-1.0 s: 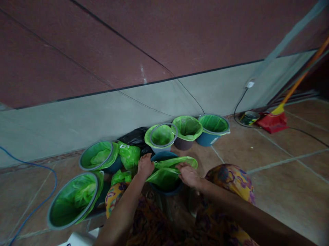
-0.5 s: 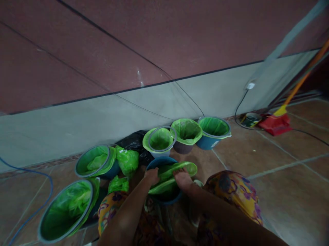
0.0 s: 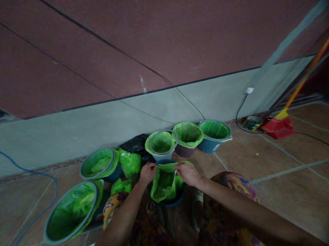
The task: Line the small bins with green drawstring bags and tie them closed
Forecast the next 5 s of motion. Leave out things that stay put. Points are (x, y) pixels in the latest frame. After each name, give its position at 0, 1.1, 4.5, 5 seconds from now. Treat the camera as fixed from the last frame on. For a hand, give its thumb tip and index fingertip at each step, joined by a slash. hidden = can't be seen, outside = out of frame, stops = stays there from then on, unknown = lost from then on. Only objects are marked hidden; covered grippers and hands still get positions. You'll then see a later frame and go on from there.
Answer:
left hand: (156, 167)/(158, 169) (161, 161)/(165, 167) (161, 169)/(162, 170) (157, 174)/(157, 178)
right hand: (176, 171)/(173, 173) (161, 157)/(163, 162) (164, 165)/(165, 170) (170, 163)/(172, 167)

